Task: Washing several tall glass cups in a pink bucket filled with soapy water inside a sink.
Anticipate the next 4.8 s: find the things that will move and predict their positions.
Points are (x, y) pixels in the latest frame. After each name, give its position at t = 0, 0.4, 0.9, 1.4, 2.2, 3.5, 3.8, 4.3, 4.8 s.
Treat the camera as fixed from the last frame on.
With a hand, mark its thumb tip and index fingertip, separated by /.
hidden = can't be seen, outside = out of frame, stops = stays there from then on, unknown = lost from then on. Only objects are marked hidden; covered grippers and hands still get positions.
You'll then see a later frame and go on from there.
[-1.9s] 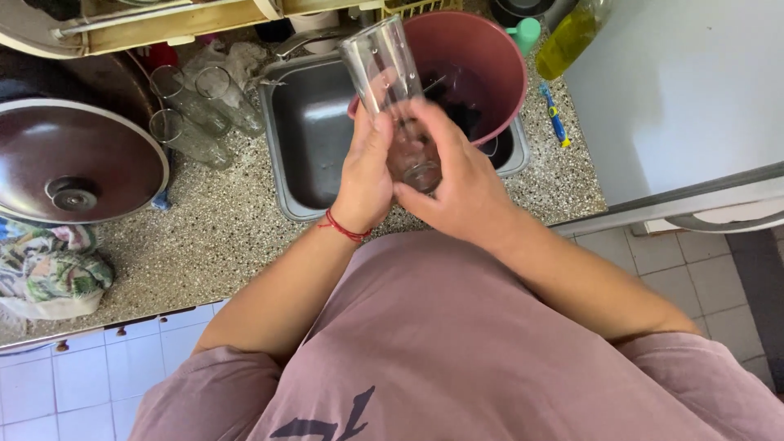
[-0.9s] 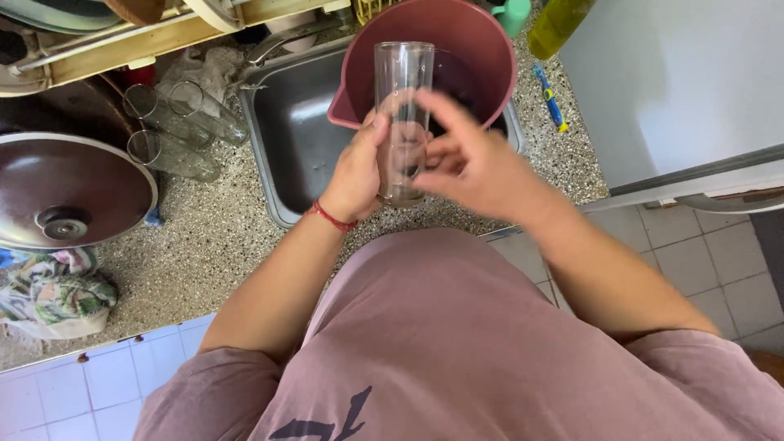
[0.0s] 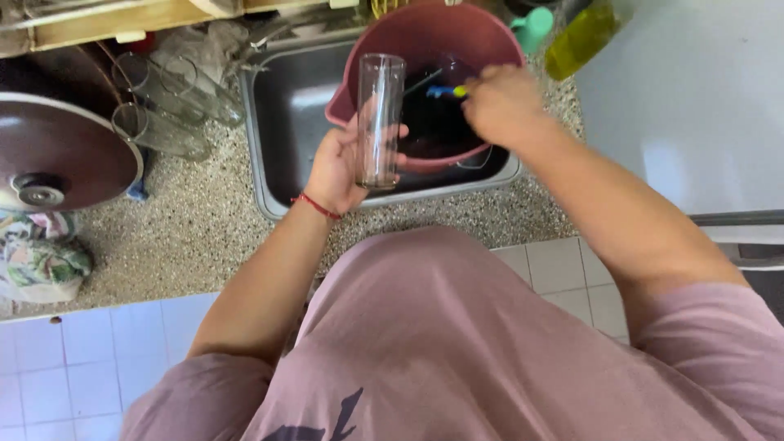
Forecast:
tall clear glass: (380, 120) (360, 113) (382, 98) (398, 98) (396, 103) (426, 92) (442, 118) (456, 136) (458, 135)
blue and yellow toothbrush: (463, 91) (453, 99) (430, 111) (438, 114) (462, 94) (544, 135) stops
left hand: (358, 131)/(380, 100) (351, 137)/(372, 108) (359, 112)/(399, 101) (415, 167)/(383, 85) (401, 170)/(389, 103) (406, 127)/(409, 81) (417, 141)/(421, 105) (422, 167)/(429, 133) (438, 138)/(430, 139)
right hand: (467, 100)/(471, 93) (466, 113)/(463, 101) (443, 130)/(430, 119) (453, 125)/(438, 109) (468, 115)/(465, 92) (552, 144)/(549, 137) stops

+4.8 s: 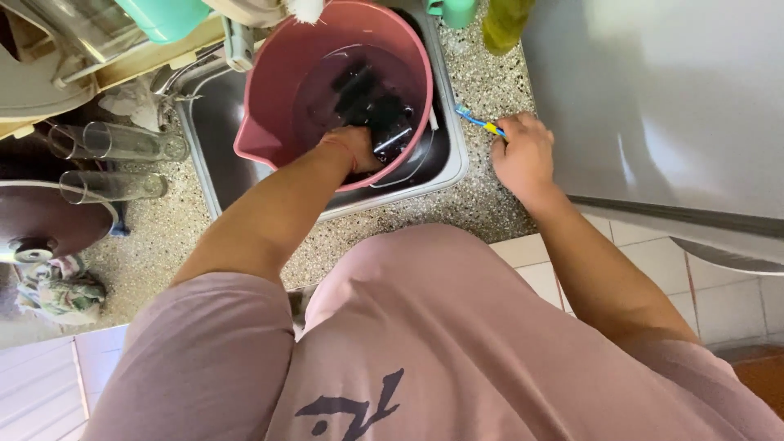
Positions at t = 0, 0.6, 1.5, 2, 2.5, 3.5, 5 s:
tall clear glass: (385, 142) (287, 133) (274, 132) (190, 204) (132, 192) (139, 183) (139, 183)
tall glass with dark label: (386, 115) (386, 115) (386, 115) (386, 115) (386, 115) (386, 115) (318, 113)
left hand: (369, 146)/(361, 147) (315, 151)/(308, 134) (265, 163)/(246, 121) (222, 202)/(192, 188) (166, 186)/(132, 186) (228, 185)/(196, 164) (322, 129)/(299, 108)
right hand: (498, 138)/(498, 128) (496, 140)/(497, 127) (501, 144)/(496, 126) (497, 143)/(499, 124) (497, 144)/(499, 126) (493, 140)/(491, 121) (335, 146)/(320, 103)

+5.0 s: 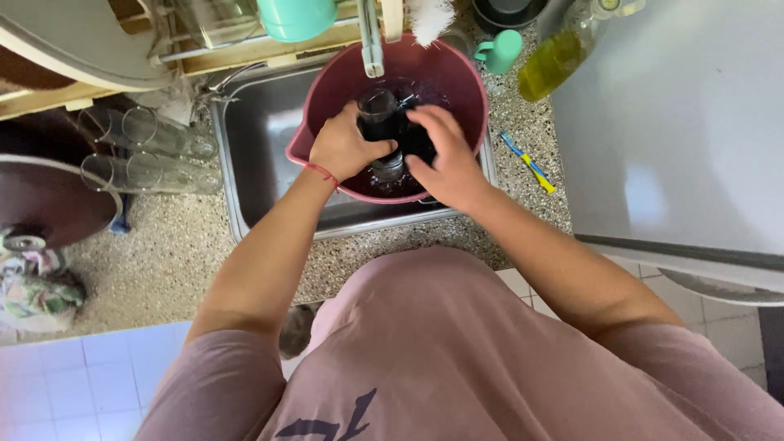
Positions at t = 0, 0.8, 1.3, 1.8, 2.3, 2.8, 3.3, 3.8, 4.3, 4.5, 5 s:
tall glass with dark label: (381, 127) (375, 128) (382, 133) (389, 136) (395, 136) (394, 135) (390, 134) (393, 138) stops
left hand: (394, 142)/(367, 120) (382, 134)/(371, 76) (387, 146)/(386, 83) (392, 88)/(379, 105) (400, 120)/(399, 91) (408, 127)/(396, 83) (381, 82)/(385, 107) (394, 122)/(385, 82) (382, 86)/(378, 106) (391, 126)/(386, 81) (383, 98)/(387, 104)
right hand: (412, 158)/(409, 116) (353, 172)/(401, 121) (346, 166)/(409, 115) (367, 170)/(409, 113) (377, 170)/(407, 108) (375, 171)/(424, 118) (366, 175)/(415, 119) (374, 171)/(396, 114) stops

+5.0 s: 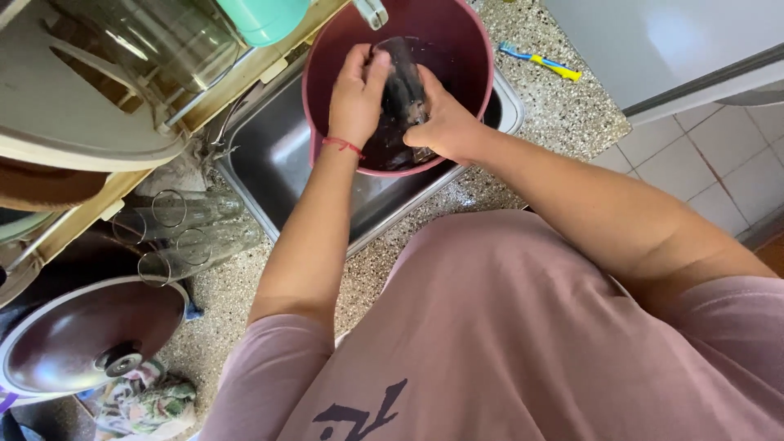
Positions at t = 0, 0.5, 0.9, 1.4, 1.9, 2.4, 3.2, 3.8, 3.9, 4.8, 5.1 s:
tall glass with dark label: (405, 97) (405, 98) (405, 98) (408, 99) (411, 98) (417, 92) (403, 94) (406, 135) (409, 138) (401, 134) (401, 136)
left hand: (383, 55)/(386, 62) (377, 51)/(377, 73) (386, 63)/(377, 60) (379, 61)/(376, 56) (404, 87)/(378, 52) (401, 74)/(383, 47) (348, 55)/(368, 70) (398, 134)/(392, 132) (398, 135)/(393, 132) (385, 149)/(388, 149) (392, 160)/(384, 155)
right hand: (406, 137)/(400, 68) (405, 141)/(397, 71) (408, 138)/(402, 70) (413, 136)/(401, 70) (422, 132)/(397, 75) (427, 122)/(402, 83) (424, 138)/(395, 66) (449, 121)/(418, 123) (448, 121)/(419, 127) (435, 132)/(413, 131) (438, 145)/(414, 134)

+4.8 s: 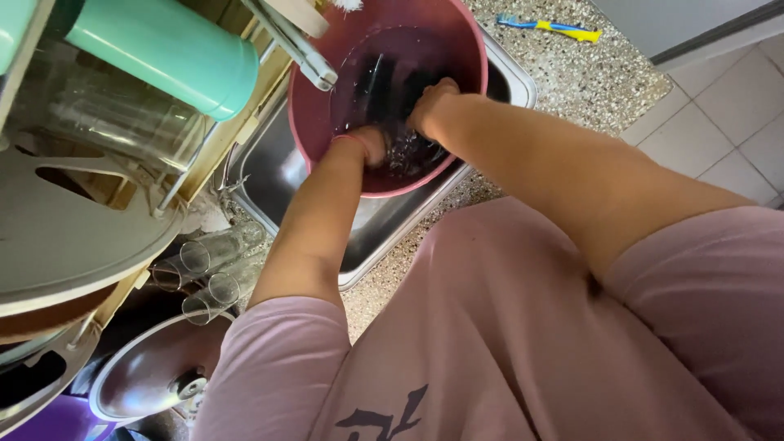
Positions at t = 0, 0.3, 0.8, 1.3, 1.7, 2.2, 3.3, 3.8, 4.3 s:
tall glass with dark label: (404, 132) (404, 135) (412, 114) (395, 111) (396, 112) (387, 117) (386, 115) (394, 111) (395, 111)
left hand: (390, 150)/(395, 146) (400, 159)/(393, 152) (363, 122)/(368, 98) (376, 103)/(342, 66) (360, 89)/(348, 62) (365, 98)/(341, 63) (328, 98)/(349, 96) (373, 107)/(346, 68) (341, 96)/(352, 81)
right hand: (438, 128)/(416, 128) (442, 144)/(416, 133) (403, 130)/(420, 107) (407, 145)/(394, 109) (413, 151)/(390, 81) (405, 160)/(386, 79) (419, 160)/(375, 92) (419, 144)/(380, 90) (418, 147)/(378, 92)

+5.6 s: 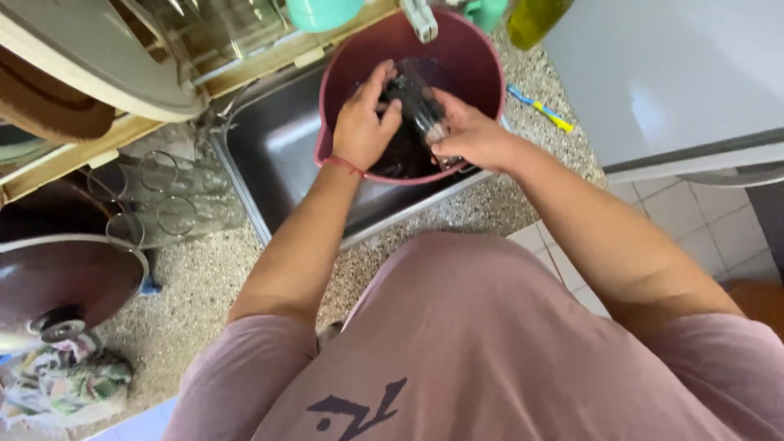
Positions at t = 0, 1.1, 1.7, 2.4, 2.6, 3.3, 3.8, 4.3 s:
tall glass with dark label: (424, 113) (410, 156) (412, 151) (409, 156) (411, 157) (408, 100) (406, 101) (411, 97)
left hand: (396, 103)/(392, 63) (384, 148)/(382, 151) (396, 165)/(385, 156) (400, 174)/(391, 157) (399, 181)/(400, 144) (396, 126)/(377, 61) (411, 98)/(370, 53) (419, 114)/(377, 43)
right hand: (437, 154)/(418, 92) (431, 157)/(417, 149) (436, 160)/(409, 141) (434, 165)/(414, 135) (430, 171)/(420, 152) (434, 134)/(433, 98) (404, 150)/(427, 88) (412, 149)/(430, 79)

